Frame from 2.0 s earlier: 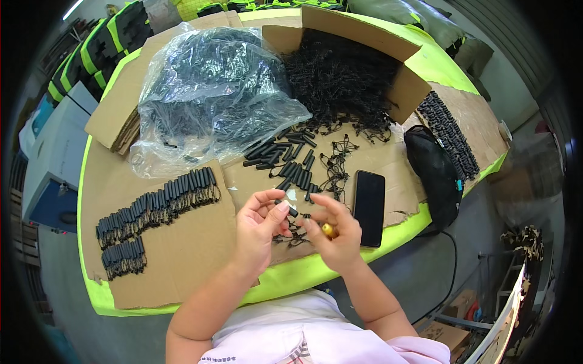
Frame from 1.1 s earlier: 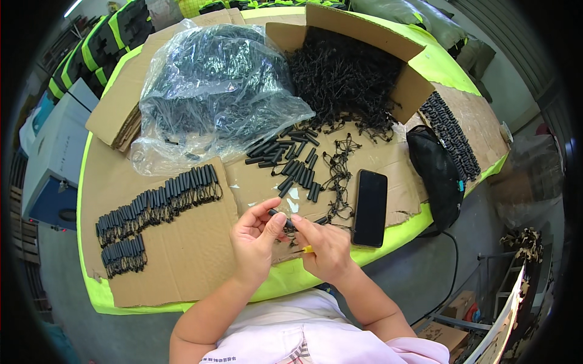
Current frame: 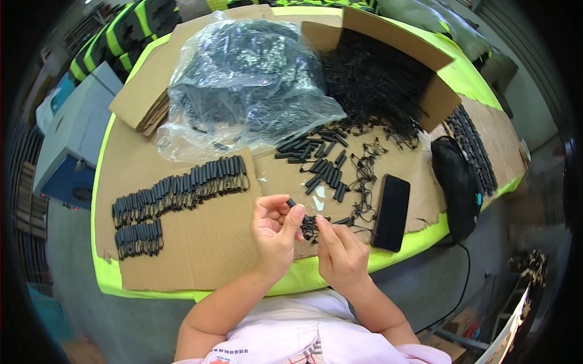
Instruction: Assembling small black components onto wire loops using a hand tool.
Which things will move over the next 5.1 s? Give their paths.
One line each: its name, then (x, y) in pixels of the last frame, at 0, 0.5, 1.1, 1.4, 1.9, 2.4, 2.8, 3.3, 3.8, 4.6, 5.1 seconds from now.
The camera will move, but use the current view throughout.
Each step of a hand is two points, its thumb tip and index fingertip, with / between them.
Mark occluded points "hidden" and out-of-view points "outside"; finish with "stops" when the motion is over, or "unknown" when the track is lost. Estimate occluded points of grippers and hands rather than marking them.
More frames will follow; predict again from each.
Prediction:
yellow-handled awl: (331, 236) (324, 236) (365, 228) (415, 224) (477, 205) (482, 206) (424, 196) (459, 196) (442, 208) (377, 204) (374, 174)
teal binder clip: (478, 198) (478, 198) (478, 198) (478, 198) (475, 195) (482, 195) (426, 189) stops
small black tube: (295, 208) (274, 188) (232, 163) (227, 162) (235, 164) (248, 166) (255, 168) (248, 172) (253, 177) (238, 164) (238, 164)
black cord loop: (310, 225) (285, 205) (239, 182) (237, 183) (246, 182) hidden hidden hidden hidden (244, 183) (244, 183)
left hand: (300, 207)/(285, 197) (279, 184)/(266, 178) (237, 160)/(232, 152) (233, 156)/(228, 147) (244, 158)/(241, 147) (260, 159)/(257, 148) (265, 163)/(262, 151) (259, 166)/(257, 155) (263, 172)/(260, 160) outside/(426, 333) (324, 335)/(346, 308)
right hand: (324, 238)/(321, 216) (319, 237)/(325, 214) (356, 226)/(365, 212) (409, 217)/(418, 207) (472, 198)/(481, 196) (478, 196)/(483, 199) (417, 193)/(429, 187) (453, 192)/(465, 191) (438, 205)/(454, 197) (367, 197)/(370, 194) (364, 168)/(372, 166)

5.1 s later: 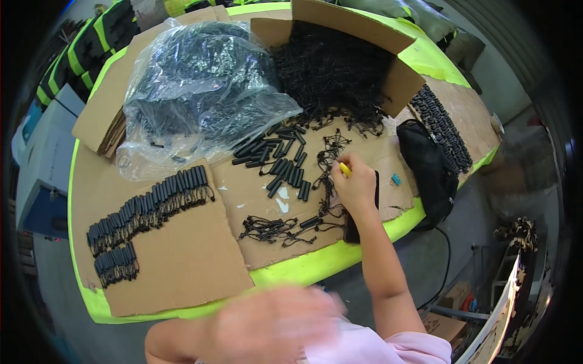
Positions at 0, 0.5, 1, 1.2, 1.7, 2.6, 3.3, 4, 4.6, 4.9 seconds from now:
yellow-handled awl: (345, 169) (359, 212) (302, 273) (294, 281) (291, 280) (292, 261) (302, 246) (310, 233) (339, 228) (315, 262)
small black tube: (274, 189) (277, 181) (247, 247) (242, 254) (239, 257) (245, 254) (239, 255) (207, 173) stops
black cord loop: hidden (330, 209) (272, 255) (269, 254) (265, 253) (260, 263) (253, 263) (213, 191) stops
small black tube: hidden hidden hidden hidden hidden hidden hidden (278, 180) (277, 180) (270, 233)
black cord loop: hidden hidden hidden hidden hidden hidden hidden hidden (321, 227) (290, 243)
left hand: (303, 345)/(323, 315) (278, 192)/(278, 176) (254, 245)/(252, 231) (251, 252)/(247, 240) (249, 255)/(239, 246) (253, 258)/(248, 232) (247, 254)/(228, 247) (203, 222)/(197, 213) (278, 184)/(276, 170) (269, 230)/(271, 212)
right hand: (335, 164)/(343, 161) (348, 206)/(342, 200) (277, 260)/(278, 250) (274, 257)/(275, 250) (270, 256)/(274, 250) (263, 268)/(263, 257) (265, 266)/(253, 244) (306, 235)/(305, 223) (329, 225)/(320, 214) (291, 253)/(292, 235)

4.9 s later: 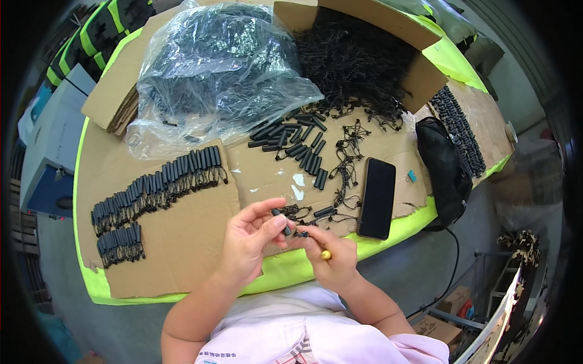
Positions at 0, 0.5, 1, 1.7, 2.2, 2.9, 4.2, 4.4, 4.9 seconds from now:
yellow-handled awl: (325, 255) (303, 272) (311, 250) (317, 227) (320, 213) (291, 206) (299, 250) stops
small black tube: (281, 222) (270, 239) (275, 235) (251, 231) (135, 230) stops
black cord loop: (302, 234) (288, 246) (284, 245) (266, 243) (203, 249) (144, 250) stops
small black tube: hidden hidden hidden hidden hidden (268, 131) (261, 217) (260, 218) (266, 220)
black cord loop: hidden hidden hidden hidden hidden (288, 211) (279, 225) (279, 226) (279, 231)
left hand: (280, 219)/(283, 200) (271, 238)/(263, 224) (281, 240)/(274, 215) (259, 232)/(243, 222) (140, 227)/(134, 217) (267, 151)/(269, 140) (261, 215)/(257, 200) (261, 217)/(256, 202) (265, 218)/(263, 198)
right hand: (301, 244)/(303, 224) (294, 246)/(294, 234) (283, 251)/(281, 241) (283, 247)/(274, 228) (314, 215)/(314, 203) (294, 213)/(298, 204) (285, 231)/(289, 228) (287, 230)/(290, 228) (285, 231)/(285, 229)

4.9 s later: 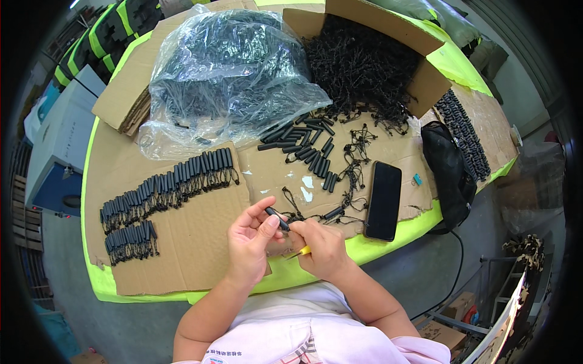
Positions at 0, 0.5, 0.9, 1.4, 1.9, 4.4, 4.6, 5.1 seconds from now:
yellow-handled awl: (304, 250) (302, 231) (330, 208) (356, 185) (363, 183) (326, 238) (325, 239) (325, 232)
small black tube: (277, 218) (270, 215) (271, 218) (149, 222) (158, 223) stops
black cord loop: (289, 230) (282, 231) (285, 232) (216, 239) (161, 241) stops
small black tube: hidden hidden hidden hidden (291, 156) (295, 216) (296, 218) (303, 225)
black cord loop: hidden hidden hidden (351, 171) (354, 170) (313, 225) (313, 227) (312, 236)
left hand: (275, 217)/(273, 199) (270, 215)/(269, 195) (274, 219)/(262, 207) (158, 221)/(153, 212) (289, 164)/(286, 159) (293, 220)/(289, 200) (290, 220)/(288, 198) (304, 231)/(303, 201)
right hand: (294, 231)/(295, 228) (290, 242)/(293, 214) (298, 236)/(292, 215) (349, 183)/(354, 175) (352, 177)/(358, 173) (311, 237)/(319, 230) (311, 238)/(319, 228) (308, 239)/(307, 235)

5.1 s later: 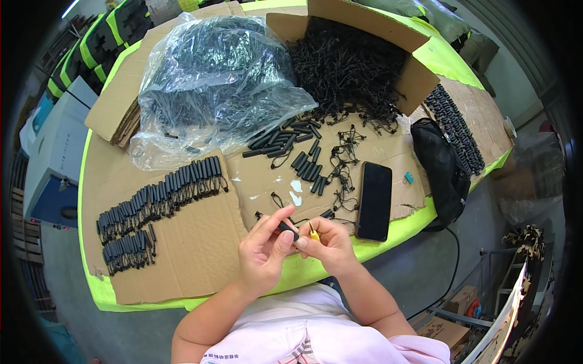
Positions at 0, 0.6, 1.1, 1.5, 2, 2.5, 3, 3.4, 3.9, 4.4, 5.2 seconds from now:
yellow-handled awl: (314, 236) (317, 230) (319, 225) (339, 175) (351, 190) (325, 240) (308, 249) (312, 255) hidden hidden (347, 188)
small black tube: (288, 230) (265, 218) (200, 221) (145, 232) (149, 234) (149, 234) (149, 234) (149, 234) (149, 234) (149, 234) hidden
black cord loop: (298, 241) (277, 237) (213, 241) (184, 246) (154, 250) (154, 250) (154, 250) (154, 250) (154, 250) (154, 250) hidden
small black tube: hidden hidden hidden hidden (299, 155) (298, 211) (279, 229) (282, 230) (256, 238) (259, 239) (158, 233)
black cord loop: hidden hidden hidden (337, 166) (335, 185) (311, 223) (298, 232) (294, 244) (272, 252) (273, 251) (161, 250)
left hand: (292, 235)/(290, 206) (266, 215)/(260, 204) (200, 225)/(191, 217) (149, 227)/(142, 219) (294, 160)/(292, 154) (290, 212)/(282, 198) (281, 229)/(266, 217) (280, 234)/(275, 213) (261, 237)/(259, 220) (261, 243)/(248, 230) (241, 189)/(237, 181)
right hand: (298, 243)/(297, 239) (298, 239)/(292, 220) (308, 223)/(313, 208) (342, 176)/(345, 173) (336, 191)/(332, 185) (309, 231)/(317, 218) (304, 235)/(305, 230) (295, 251)/(298, 236) (288, 261)/(282, 240) (284, 256)/(277, 237) (338, 187)/(340, 181)

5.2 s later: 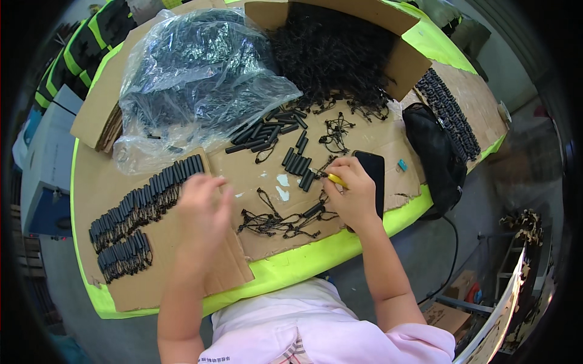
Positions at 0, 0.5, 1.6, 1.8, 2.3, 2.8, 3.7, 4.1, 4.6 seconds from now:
yellow-handled awl: (336, 180) (330, 208) (292, 241) hidden hidden hidden (318, 240) (297, 259) (310, 239)
small black tube: (288, 157) (284, 162) (263, 226) (255, 220) (251, 227) (140, 235) (148, 237) stops
black cord loop: (322, 174) (314, 197) (273, 239) (268, 238) (265, 237) (219, 246) (153, 255) stops
small black tube: hidden hidden hidden hidden hidden (292, 165) (286, 208) (273, 233) (281, 224)
black cord loop: hidden hidden hidden hidden hidden (324, 204) (300, 226) (291, 242) (293, 236)
left hand: (225, 188)/(221, 180) (284, 168)/(285, 157) (264, 228)/(259, 206) (253, 222)/(249, 203) (251, 230)/(236, 218) (147, 238)/(142, 230) (290, 205)/(289, 193) (267, 232)/(262, 218) (282, 228)/(277, 203)
right hand: (327, 180)/(328, 173) (309, 204)/(312, 200) (273, 246)/(274, 231) (285, 244)/(277, 225) (280, 244)/(270, 223) (333, 211)/(322, 200) (299, 232)/(304, 223) (293, 245)/(293, 238) (295, 242)/(294, 226)

